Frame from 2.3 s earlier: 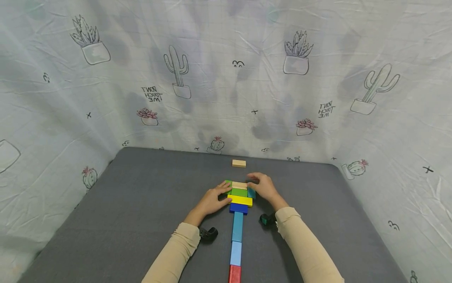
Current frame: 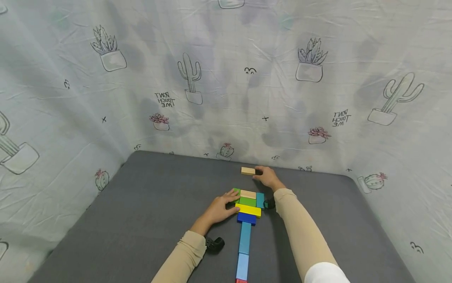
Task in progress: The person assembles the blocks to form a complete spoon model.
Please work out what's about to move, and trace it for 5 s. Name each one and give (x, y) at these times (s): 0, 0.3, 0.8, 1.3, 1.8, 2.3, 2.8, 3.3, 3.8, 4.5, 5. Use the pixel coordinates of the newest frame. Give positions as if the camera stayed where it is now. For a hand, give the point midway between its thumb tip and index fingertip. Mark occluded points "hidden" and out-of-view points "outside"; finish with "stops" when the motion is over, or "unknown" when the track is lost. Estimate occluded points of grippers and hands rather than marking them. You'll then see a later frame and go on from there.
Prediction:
natural wood rectangular block: (248, 171) (248, 171) (248, 171) (249, 172) (249, 175) (252, 177) (253, 184) (249, 186) stops
right hand: (252, 173) (252, 172) (251, 173) (253, 173) (253, 176) (256, 178) (256, 185) (252, 187) stops

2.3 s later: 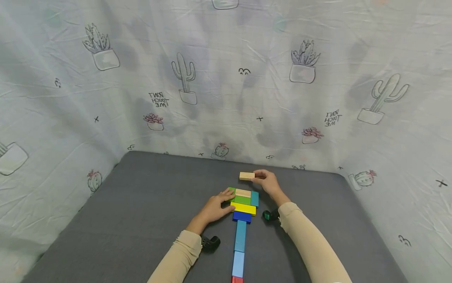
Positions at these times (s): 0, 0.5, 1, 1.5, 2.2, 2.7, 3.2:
natural wood rectangular block: (247, 176) (247, 182) (244, 185) stops
right hand: (250, 177) (251, 184) (247, 186) stops

